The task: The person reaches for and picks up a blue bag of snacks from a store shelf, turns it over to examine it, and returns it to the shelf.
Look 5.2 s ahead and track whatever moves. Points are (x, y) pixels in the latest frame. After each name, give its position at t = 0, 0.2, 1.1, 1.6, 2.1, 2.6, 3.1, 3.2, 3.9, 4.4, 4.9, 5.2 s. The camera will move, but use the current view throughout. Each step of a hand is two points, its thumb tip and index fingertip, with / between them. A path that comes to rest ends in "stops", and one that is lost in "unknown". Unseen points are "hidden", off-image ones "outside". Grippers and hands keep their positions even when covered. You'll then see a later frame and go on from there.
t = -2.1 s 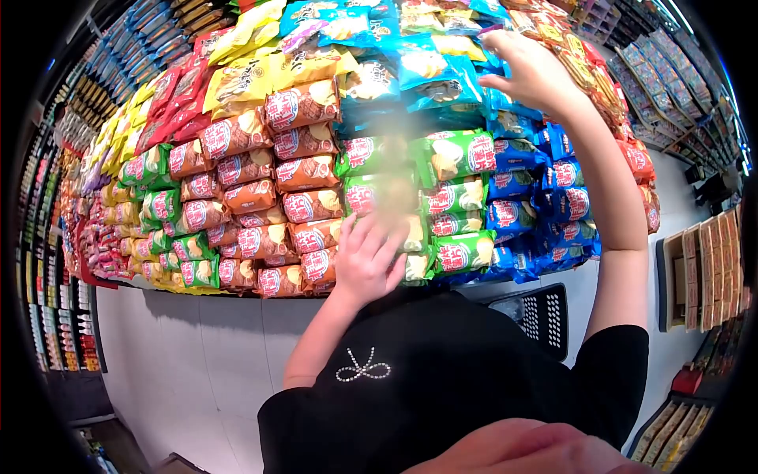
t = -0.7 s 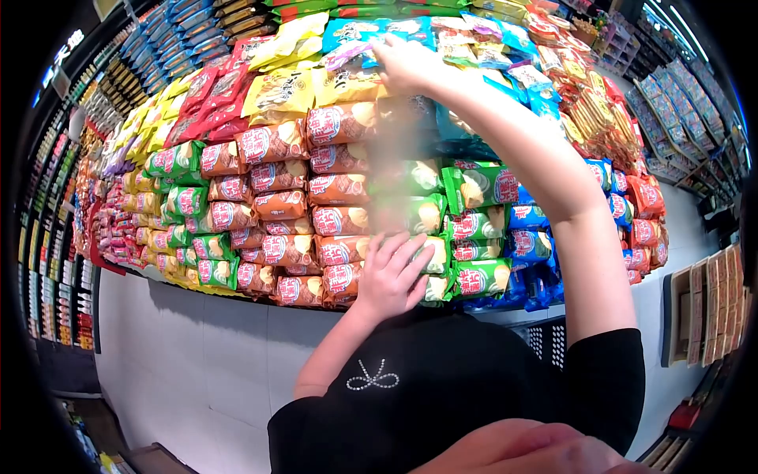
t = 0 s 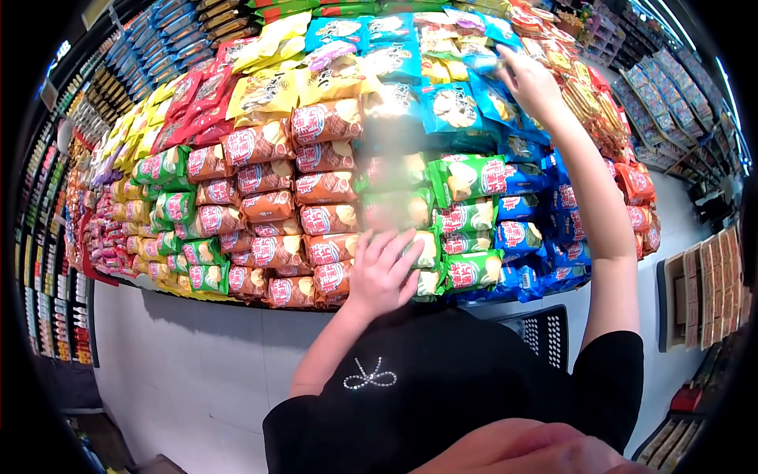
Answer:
blue mini-bun snack bag: (480, 57) (480, 57) (480, 57) (480, 57) (480, 57) (495, 79) (495, 73) (497, 71) (545, 170) (439, 246) (472, 283) (514, 301)
small purple-edged snack packet: (330, 53) (330, 53) (346, 49) (410, 28) (466, 45) (444, 72) (444, 72) (444, 72) (444, 72) hidden hidden hidden
right hand: (498, 72)/(500, 45) (490, 73)/(495, 48) (363, 36)/(373, 25) (443, 26)/(457, 24) (496, 41)/(507, 35) (490, 88)/(510, 71) (493, 91)/(510, 78) (497, 86)/(508, 77) (550, 189)/(554, 161) (447, 305)/(448, 286) (497, 301)/(501, 274) (528, 313)/(536, 300)

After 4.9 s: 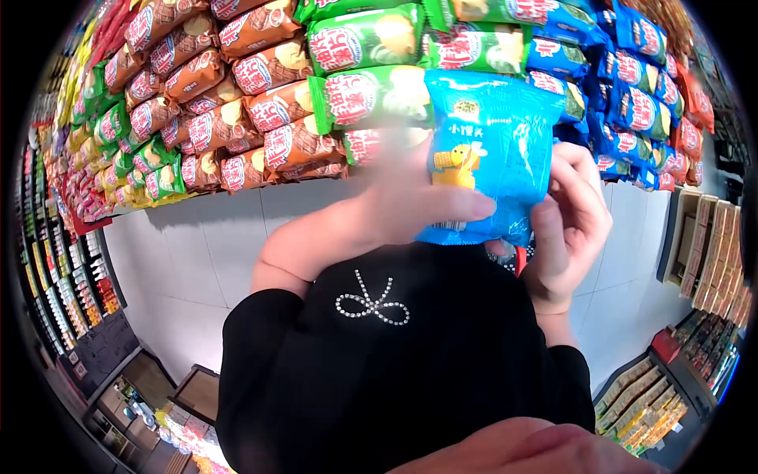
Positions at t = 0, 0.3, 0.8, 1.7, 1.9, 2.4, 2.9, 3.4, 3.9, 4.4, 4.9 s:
blue mini-bun snack bag: (488, 156) (559, 204) (594, 217) (606, 224) (609, 224) (604, 226) (613, 222) (605, 197) (613, 217) (604, 217) (598, 216)
left hand: (496, 203)/(517, 155) (581, 238)/(566, 183) (610, 272)/(590, 186) (607, 254)/(590, 188) (608, 247)/(594, 188) (603, 246)/(590, 190) (611, 241)/(599, 196) (596, 241)/(600, 234) (585, 258)/(595, 232) (582, 256)/(576, 247) (584, 260)/(575, 255)
right hand: (528, 197)/(539, 152) (572, 227)/(586, 210) (592, 239)/(612, 230) (615, 244)/(629, 239) (616, 245)/(630, 240) (615, 251)/(629, 245) (627, 250)/(636, 244) (618, 256)/(643, 193) (635, 234)/(625, 188) (642, 235)/(629, 192) (637, 230)/(623, 191)

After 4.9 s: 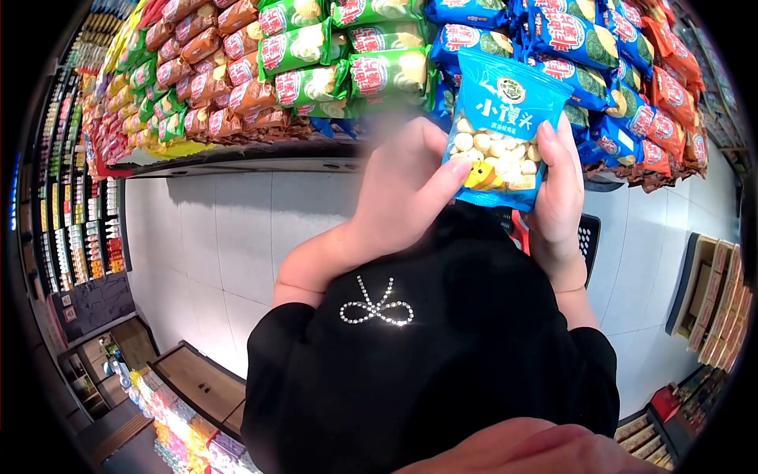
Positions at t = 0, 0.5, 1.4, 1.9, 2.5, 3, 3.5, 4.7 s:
blue mini-bun snack bag: (505, 130) (487, 117) outside outside outside outside outside hidden
left hand: (464, 163)/(452, 159) (450, 152)/(436, 147) (326, 110)/(325, 76) (277, 92)/(276, 66) (273, 90)/(273, 70) (240, 94)/(237, 77) (234, 86)/(230, 69) (219, 84)/(215, 71)
right hand: (547, 122)/(517, 83) (509, 123)/(501, 76) outside unknown

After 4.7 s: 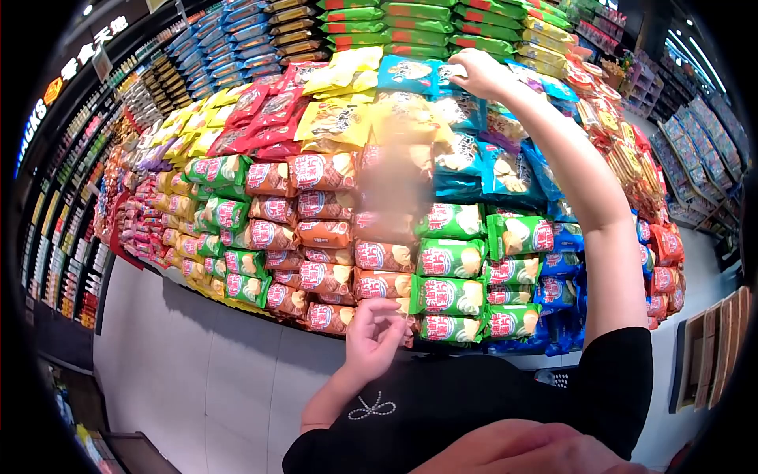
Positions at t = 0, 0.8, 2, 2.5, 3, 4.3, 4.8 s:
teal snack bag with black lettering: (455, 77) (423, 28) (405, 68) stops
yellow snack bag with black lettering: (409, 120) (409, 120) (399, 116) (388, 87) (393, 59) (448, 82) (448, 82)
yellow snack bag with black lettering: hidden hidden hidden (394, 128) (394, 128) (383, 115) (384, 125)
left hand: (399, 321)/(394, 306) (349, 312)/(343, 295) (349, 318)/(341, 303) (346, 320)/(338, 304) (347, 321)/(339, 305) (353, 321)/(348, 309) (356, 319)/(351, 308)
right hand: (452, 78)/(451, 58) (433, 46)/(441, 22) (433, 141)/(396, 102) (397, 103)/(386, 64) (395, 70)/(404, 33) (394, 139)/(397, 118) (393, 134)/(385, 111)

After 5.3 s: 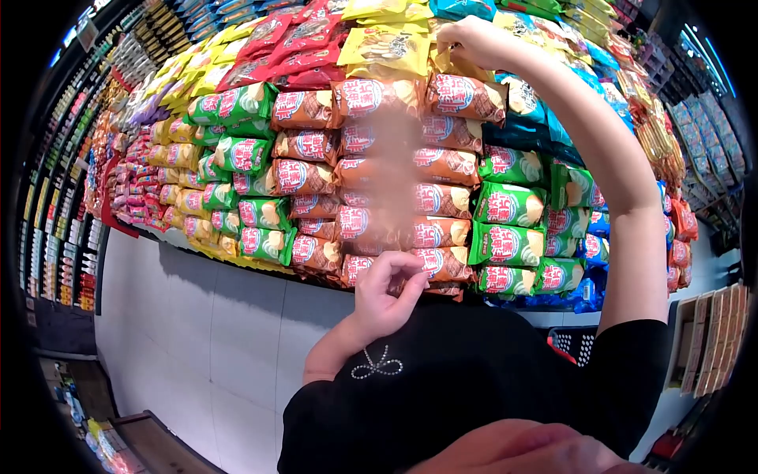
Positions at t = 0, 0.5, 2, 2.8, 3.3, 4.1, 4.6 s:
teal snack bag with black lettering: (461, 6) (461, 6) (461, 6) (456, 4) (454, 4) (501, 10) (522, 18)
yellow snack bag with black lettering: (521, 25) hidden (517, 37) (432, 17) (436, 24) stops
yellow snack bag with black lettering: (452, 56) (470, 47) (461, 54) stops
left hand: (422, 276)/(417, 264) (423, 275)/(419, 263) (427, 272)/(423, 260) (422, 270)/(420, 260) (413, 268)/(410, 260) (415, 264)/(411, 256) (411, 260)/(408, 255)
right hand: (453, 50)/(444, 45) (464, 26)/(458, 23) (526, 62)/(505, 16) (422, 26)/outside (467, 22)/outside (525, 16)/(514, 11) (453, 23)/(464, 14)

